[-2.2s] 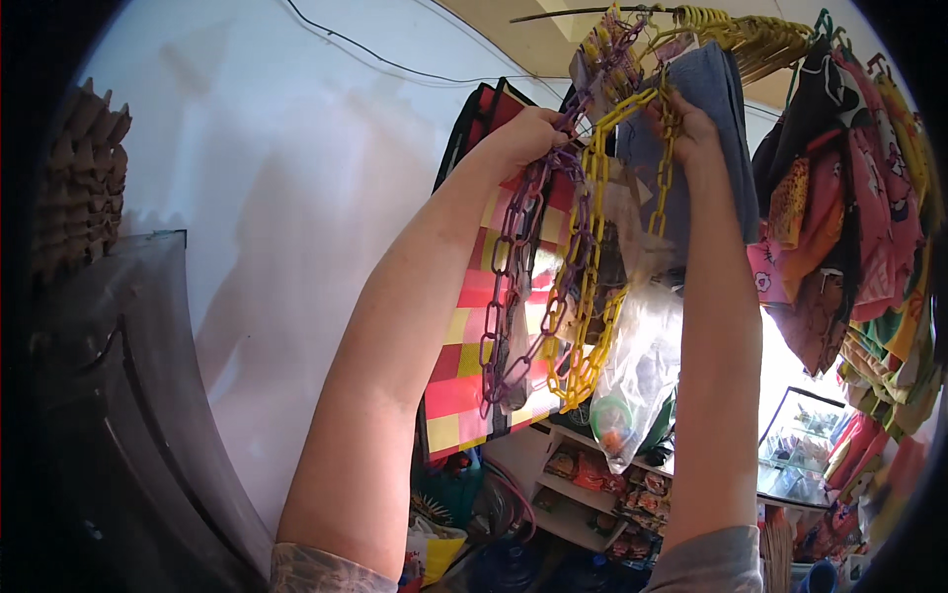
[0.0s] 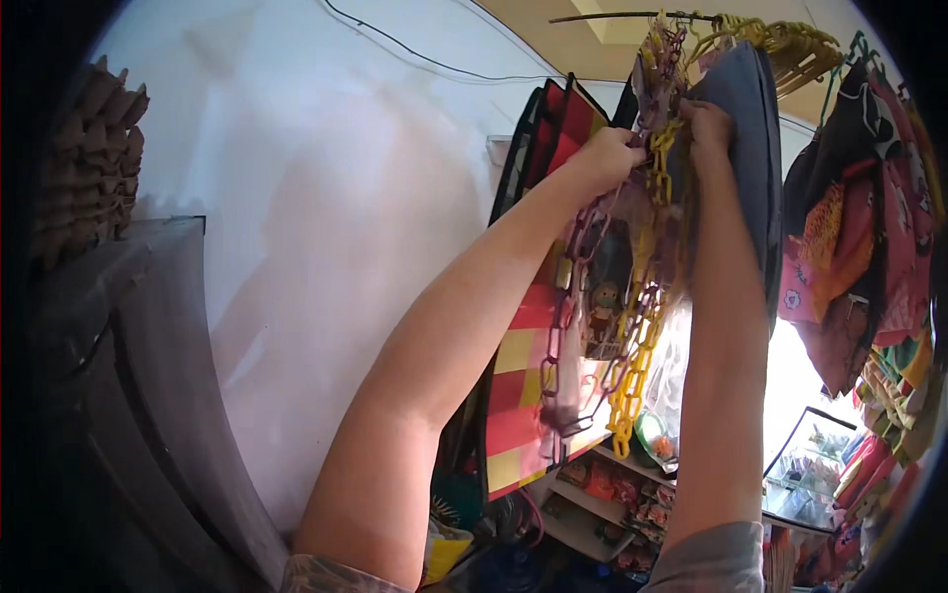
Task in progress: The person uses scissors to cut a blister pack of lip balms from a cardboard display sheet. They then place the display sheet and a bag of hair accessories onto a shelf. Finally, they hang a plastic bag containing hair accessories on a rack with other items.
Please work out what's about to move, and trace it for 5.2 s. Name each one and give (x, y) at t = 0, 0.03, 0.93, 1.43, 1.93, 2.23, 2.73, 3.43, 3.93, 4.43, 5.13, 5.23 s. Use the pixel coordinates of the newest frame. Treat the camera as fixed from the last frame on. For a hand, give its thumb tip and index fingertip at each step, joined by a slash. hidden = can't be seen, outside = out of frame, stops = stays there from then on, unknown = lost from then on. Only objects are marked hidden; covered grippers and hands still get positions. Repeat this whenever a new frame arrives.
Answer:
yellow plastic chain: (646, 289) (649, 289) (635, 280) (653, 280) (642, 276) (653, 286) (617, 292) (596, 266) (621, 291) (580, 257) (636, 288) (628, 287)
purple plastic chain: (585, 267) (590, 267) (580, 272) (601, 256) (605, 260) (602, 271) (674, 295) (638, 288) (672, 287) (638, 277) (690, 286) (684, 293)
pink plastic chain: hidden hidden hidden hidden hidden hidden (602, 407) (617, 406) (627, 405) (573, 383) (626, 450) (615, 450)
face mask packet with cartoon print: (604, 296) (604, 296) (604, 296) (604, 296) (604, 296) (604, 296) (572, 297) (563, 280) (602, 286) (563, 260) (601, 286) (589, 284)
left hand: (642, 154)/(644, 154) (644, 153)/(643, 156) (630, 165)/(630, 156) (659, 138)/(659, 131) (650, 166)/(657, 153) (640, 179)/(649, 164) (680, 160)/(673, 139) (654, 152)/(662, 119) (680, 129)/(669, 105) (657, 91)/(661, 57) (679, 100)/(673, 102) (673, 95)/(669, 102)
right hand: (681, 99)/(682, 100) (683, 99)/(684, 100) (674, 101)/(667, 103) (678, 80)/(679, 88) (672, 94)/(664, 94) (679, 94)/(675, 90) (693, 83)/(671, 77) (688, 140)/(707, 109) (682, 138)/(696, 103) (684, 131)/(696, 95) (685, 151)/(700, 119) (684, 153)/(700, 119)

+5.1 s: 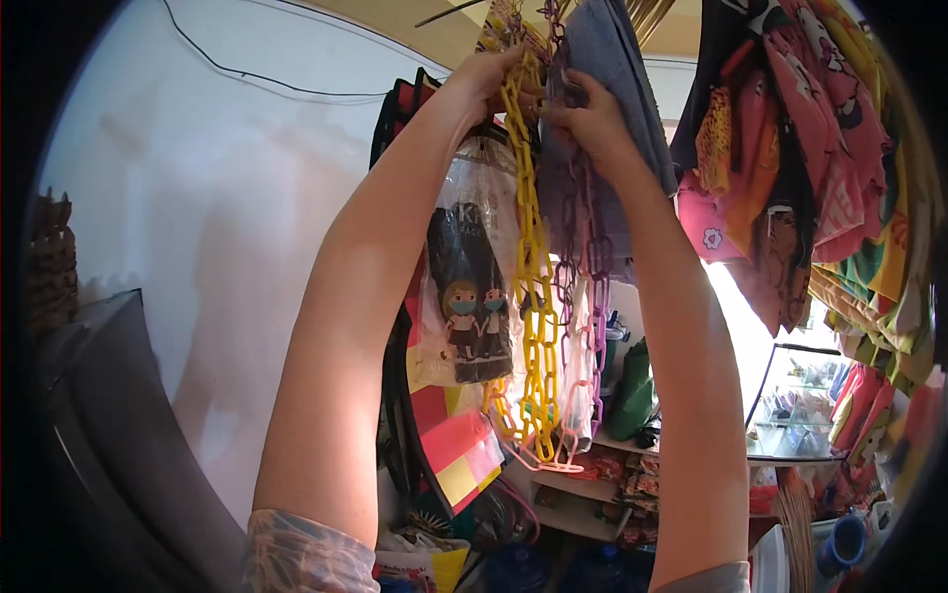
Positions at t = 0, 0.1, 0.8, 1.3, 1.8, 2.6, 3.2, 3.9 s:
yellow plastic chain: (530, 267) (525, 268) (513, 261) (500, 256) (522, 257) (535, 264) (518, 262) (496, 246)
purple plastic chain: (590, 252) (585, 261) (584, 264) (559, 265) (591, 270) (592, 267) (587, 260) (545, 262)
pink plastic chain: (555, 437) (544, 438) (526, 433) (514, 418) (534, 441) (554, 405) (535, 416) hidden
face mask packet with cartoon print: (471, 274) (462, 275) (458, 274) (464, 268) (450, 284) (501, 278) (472, 281) (470, 251)
left hand: (530, 63)/(530, 67) (526, 59)/(529, 68) (523, 62)/(533, 29) (513, 51)/(528, 25) (508, 46)/(512, 43) (526, 72)/(527, 51) (531, 86)/(530, 55) (529, 49)/(538, 12)
right hand: (547, 113)/(564, 75) (546, 114)/(564, 75) (549, 114)/(556, 75) (536, 113)/(549, 72) (556, 116)/(566, 74) (562, 121)/(572, 77) (560, 117)/(572, 74) (530, 119)/(537, 80)

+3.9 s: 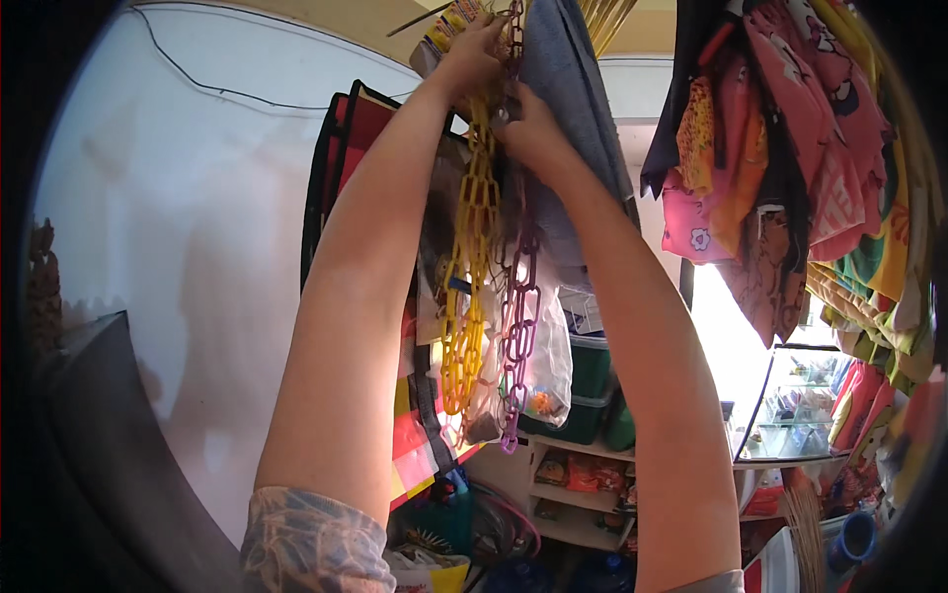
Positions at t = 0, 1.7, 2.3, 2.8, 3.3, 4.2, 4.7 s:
yellow plastic chain: (470, 259) hidden hidden (500, 349) (502, 321) (463, 322) (455, 315)
purple plastic chain: (521, 274) hidden hidden (544, 354) (549, 330) (540, 299) (529, 347)
pink plastic chain: hidden hidden hidden (522, 439) (516, 445) (504, 457) (531, 468)
face mask packet with cartoon print: (436, 267) hidden hidden (470, 334) (476, 329) (416, 326) (400, 312)

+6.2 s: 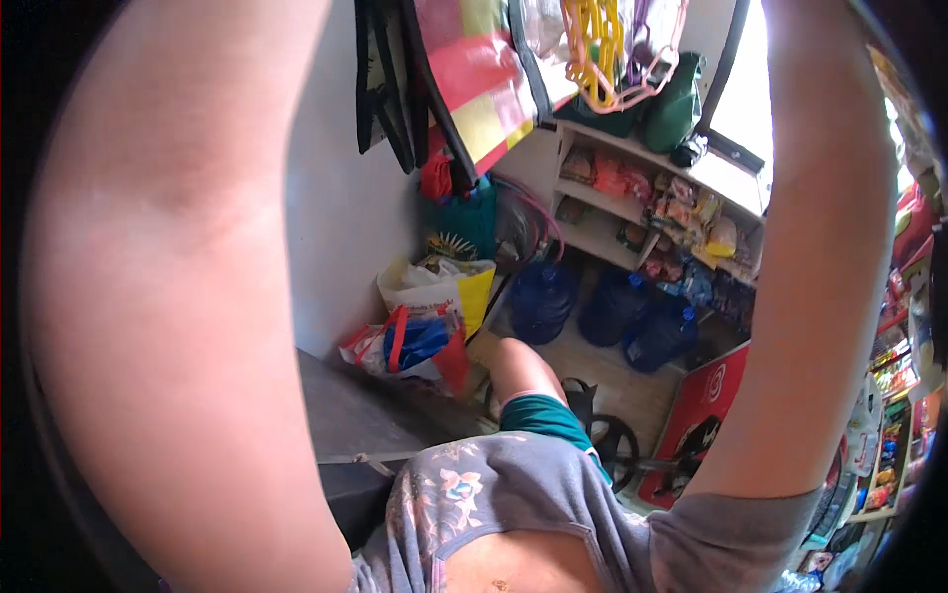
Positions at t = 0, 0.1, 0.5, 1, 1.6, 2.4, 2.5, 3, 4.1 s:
yellow plastic chain: hidden (582, 17) outside outside outside outside outside outside outside
pink plastic chain: hidden (615, 96) (620, 111) (602, 85) (614, 61) (548, 136) (552, 127) (552, 203) (577, 173)
face mask packet with cartoon print: hidden hidden hidden outside outside (403, 149) (382, 150) (328, 249) (403, 159)

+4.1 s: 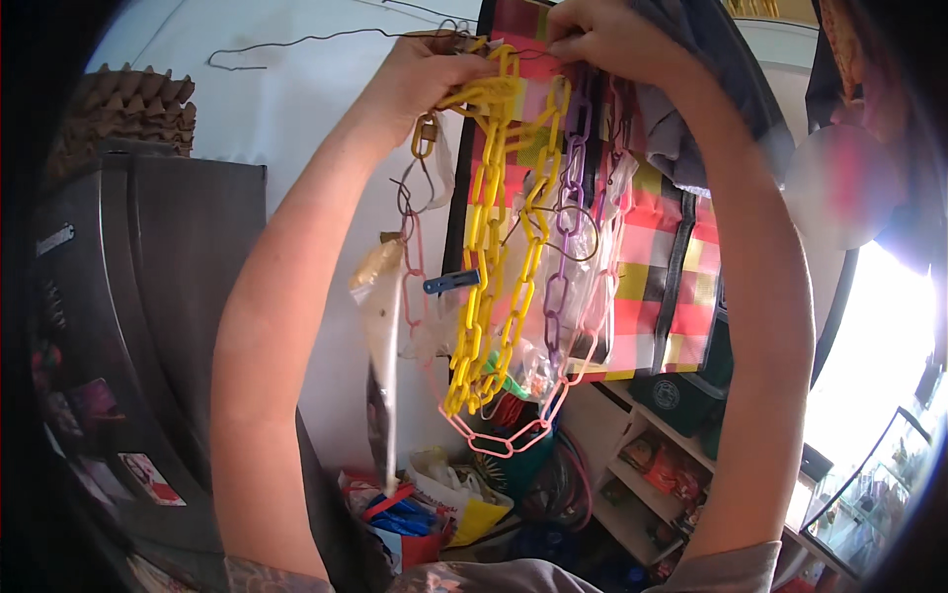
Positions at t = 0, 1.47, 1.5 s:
yellow plastic chain: (496, 230) (535, 278) (533, 278)
purple plastic chain: (575, 215) (608, 206) (609, 207)
pink plastic chain: (507, 442) (581, 422) (582, 425)
face mask packet with cartoon print: (381, 363) (452, 345) (448, 345)
left hand: (496, 67)/(496, 64) (539, 104)/(540, 99) (541, 103)/(542, 101)
right hand: (559, 53)/(555, 48) (599, 51)/(594, 57) (600, 53)/(596, 58)

